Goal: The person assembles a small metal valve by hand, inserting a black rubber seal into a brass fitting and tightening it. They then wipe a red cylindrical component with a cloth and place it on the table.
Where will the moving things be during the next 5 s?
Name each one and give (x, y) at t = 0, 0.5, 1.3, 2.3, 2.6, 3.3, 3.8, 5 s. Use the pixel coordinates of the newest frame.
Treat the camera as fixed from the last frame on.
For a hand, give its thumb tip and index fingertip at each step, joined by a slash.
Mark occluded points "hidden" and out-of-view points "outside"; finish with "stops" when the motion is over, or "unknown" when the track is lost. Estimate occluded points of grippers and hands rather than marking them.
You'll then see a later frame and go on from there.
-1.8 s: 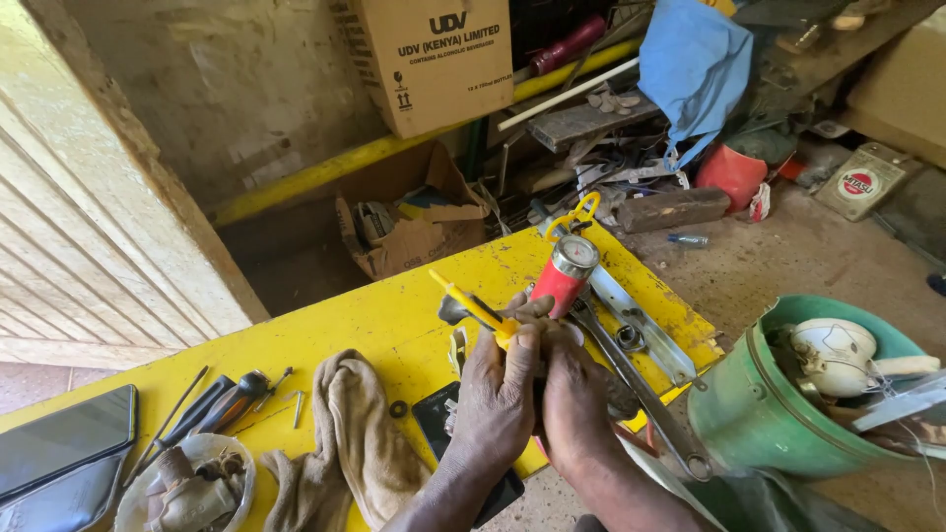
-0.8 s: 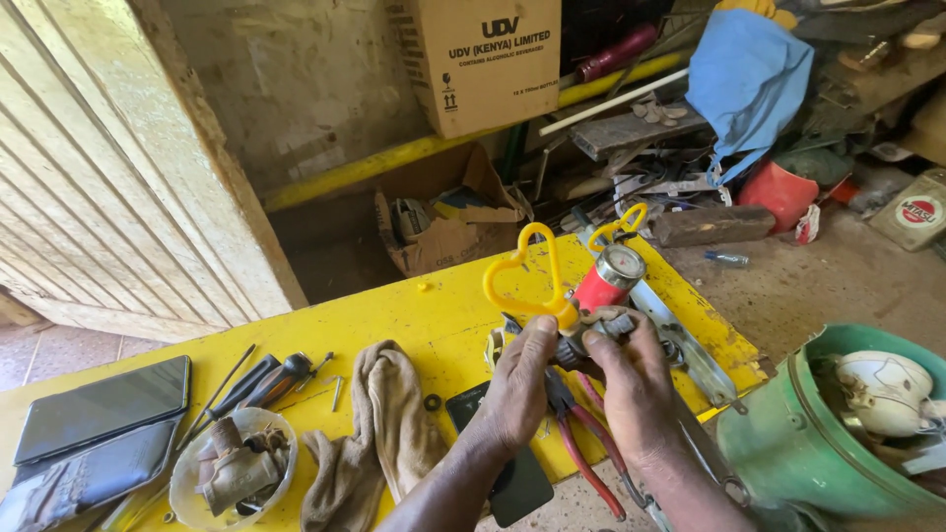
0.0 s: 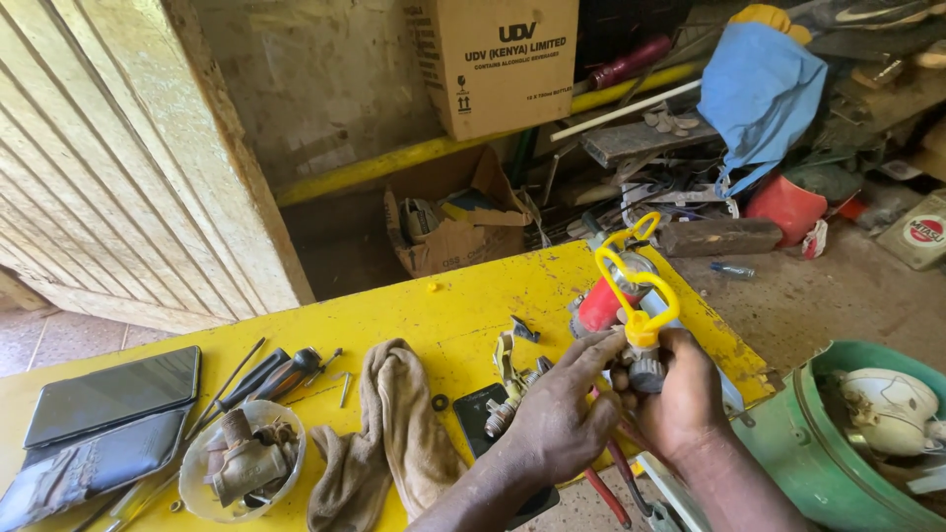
metal valve with yellow heart-shaped guard: (641, 330) (651, 327) (651, 330) (635, 338) (636, 340) (620, 333) (609, 330) (604, 302)
small black and metal fitting: (525, 330) (525, 330) (525, 330) (525, 310) (526, 285) (528, 279) (562, 295) (578, 282)
left hand: (602, 401)/(623, 331) (425, 314)/(430, 263) (443, 303)/(465, 297) (497, 314)/(499, 317) (488, 278)/(487, 302) (491, 275)/(509, 294) (525, 271)/(536, 309) (471, 248)/(558, 269)
right hand: (656, 327)/(616, 317) (658, 329)/(617, 319) (662, 329)/(615, 317) (650, 333)/(613, 318) (648, 336)/(624, 337) (631, 341)/(613, 334) (632, 326)/(607, 327) (624, 319)/(615, 313)

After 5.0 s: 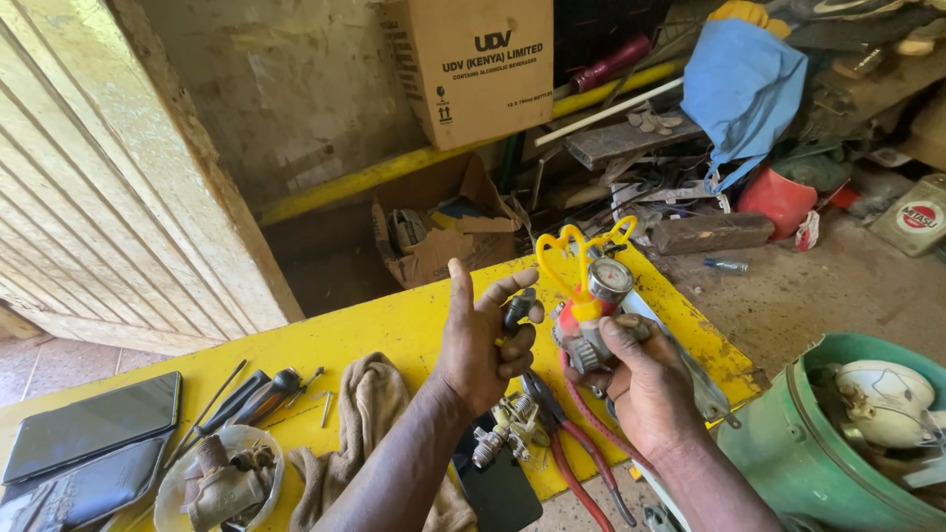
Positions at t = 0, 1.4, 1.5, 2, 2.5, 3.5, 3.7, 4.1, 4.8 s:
metal valve with yellow heart-shaped guard: (585, 310) (526, 367) (533, 371) (550, 379) (549, 381) (571, 385) (576, 391) (580, 397) (579, 402)
small black and metal fitting: (519, 307) hidden hidden hidden (587, 353) stops
left hand: (448, 263)/(538, 279) (507, 335)/(534, 340) (515, 338)/(549, 335) (526, 341)/(571, 313) (528, 346)/(581, 333) (549, 336)/(566, 327) (552, 339)/(560, 315) (562, 344)/(578, 316) (573, 343)/(603, 352)
right hand: (606, 326)/(598, 320) (522, 385)/(509, 350) (524, 392)/(513, 357) (546, 381)/(530, 358) (607, 354)/(620, 356) (594, 348)/(580, 321) (592, 361)/(585, 320) (599, 358)/(587, 332) (609, 338)/(592, 323)

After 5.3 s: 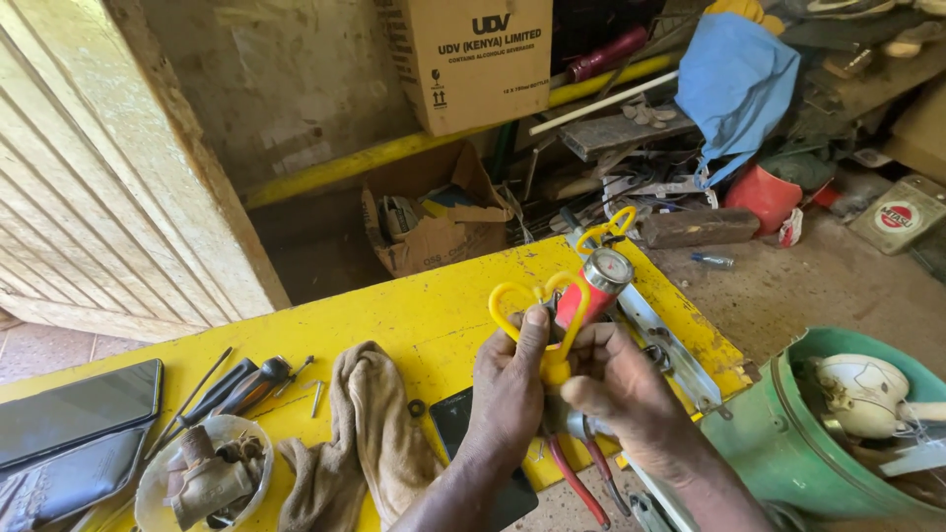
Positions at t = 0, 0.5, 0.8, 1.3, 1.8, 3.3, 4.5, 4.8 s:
metal valve with yellow heart-shaped guard: (554, 366) (546, 359) (538, 354) (538, 352) (553, 352) (578, 351) (581, 361) (574, 359)
small black and metal fitting: (550, 321) (529, 319) (528, 321) (524, 319) (532, 315) (563, 312) (551, 317) (553, 316)
tiny yellow plastic piece: hidden hidden hidden hidden (575, 348) hidden (610, 339) (599, 345)
left hand: (540, 309)/(567, 346) (510, 309)/(536, 337) (511, 313)/(540, 333) (510, 311)/(553, 328) (523, 311)/(540, 337) (555, 354)/(572, 347) (571, 332)/(569, 331) (570, 328)/(550, 337)
right hand: (573, 390)/(563, 344) (597, 339)/(596, 337) (543, 392)/(539, 373) (535, 390)/(532, 395) (592, 352)/(581, 341) (596, 340)/(598, 326) (624, 343)/(603, 334) (614, 353)/(596, 335)

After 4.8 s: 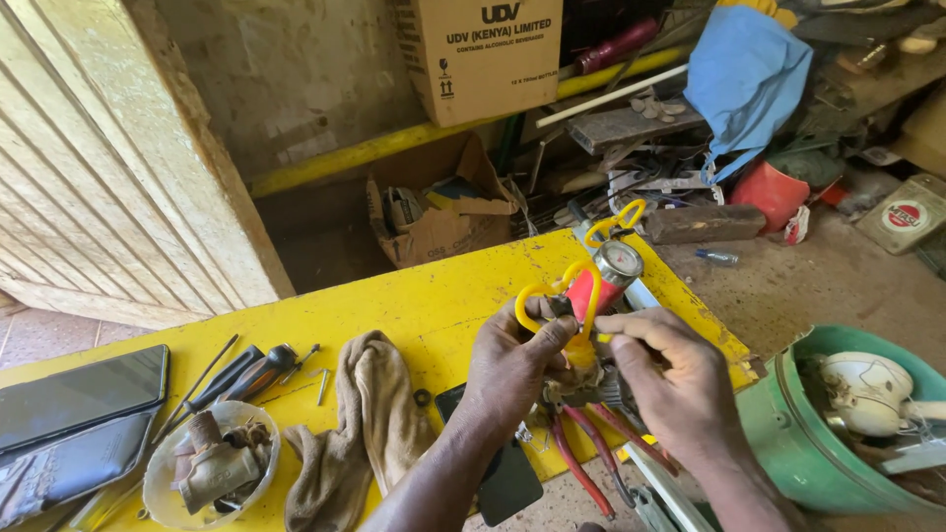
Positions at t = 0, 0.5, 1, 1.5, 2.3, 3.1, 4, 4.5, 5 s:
metal valve with yellow heart-shaped guard: (578, 352) (578, 352) (566, 349) (567, 341) (560, 339) (566, 345) (584, 343) stops
tiny yellow plastic piece: (603, 338) (583, 336) hidden hidden hidden hidden hidden hidden hidden
left hand: (574, 320)/(554, 329) (572, 319)/(554, 326) (564, 312)/(545, 324) (563, 307)/(541, 320) (550, 309)/(550, 331) (562, 315)/(568, 346) (577, 322)/(580, 320) (572, 320)/(575, 333) (573, 316)/(577, 338)
right hand: (618, 346)/(600, 328) (592, 346)/(584, 329) (583, 348)/(578, 339) (579, 343)/(579, 328) (582, 340)/(589, 344) (575, 353)/(584, 349) (576, 351)/(572, 309) (590, 359)/(589, 324) (591, 358)/(581, 315)

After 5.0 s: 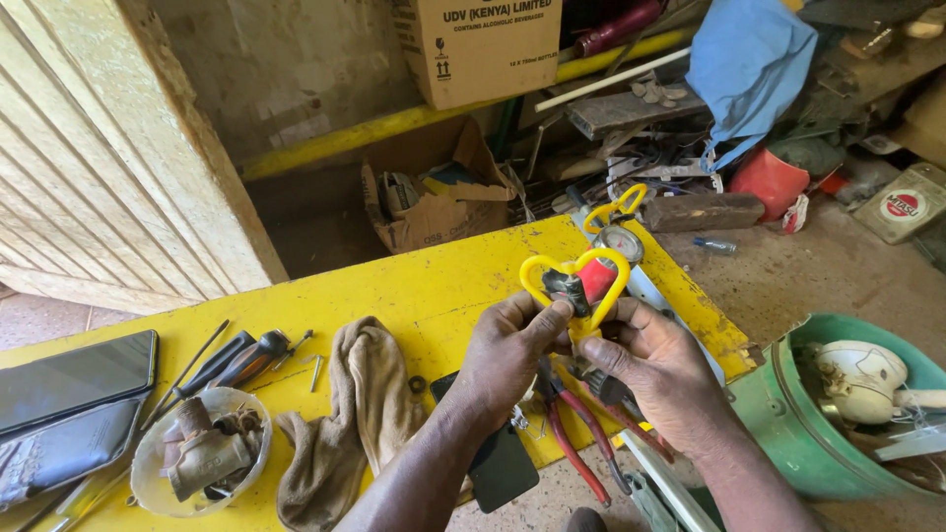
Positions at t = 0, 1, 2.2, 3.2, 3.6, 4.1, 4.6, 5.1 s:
small black and metal fitting: (565, 290) (560, 295) (585, 286) (612, 301) (615, 301) (623, 296) (611, 293) (606, 292)
left hand: (567, 303)/(571, 324) (572, 316)/(576, 321) (574, 323)/(581, 319) (577, 356)/(578, 331) (576, 356)/(576, 328) (582, 353)/(583, 332) (589, 358)/(589, 335) (590, 354)/(589, 326)
right hand: (585, 345)/(575, 301) (589, 347)/(582, 312) (591, 339)/(581, 304) (595, 325)/(597, 293) (602, 317)/(600, 290) (610, 320)/(607, 295) (607, 309)/(603, 290) (609, 306)/(606, 295)

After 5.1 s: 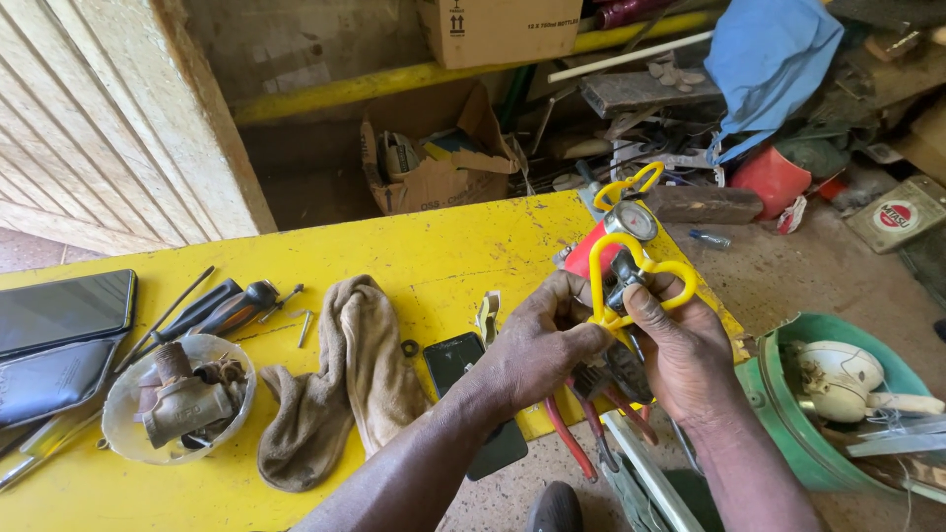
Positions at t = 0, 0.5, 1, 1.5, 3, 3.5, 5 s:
left hand: (604, 338)/(604, 309) (608, 332)/(606, 309) (605, 314)/(605, 308) (591, 311)/(591, 313) (596, 301)/(600, 315) (599, 324)/(600, 322) (587, 316)/(591, 303)
right hand: (626, 290)/(623, 279) (624, 290)/(626, 277) (622, 290)/(619, 275) (611, 312)/(614, 274) (617, 310)/(608, 275) (618, 312)/(606, 280) (628, 304)/(615, 267)

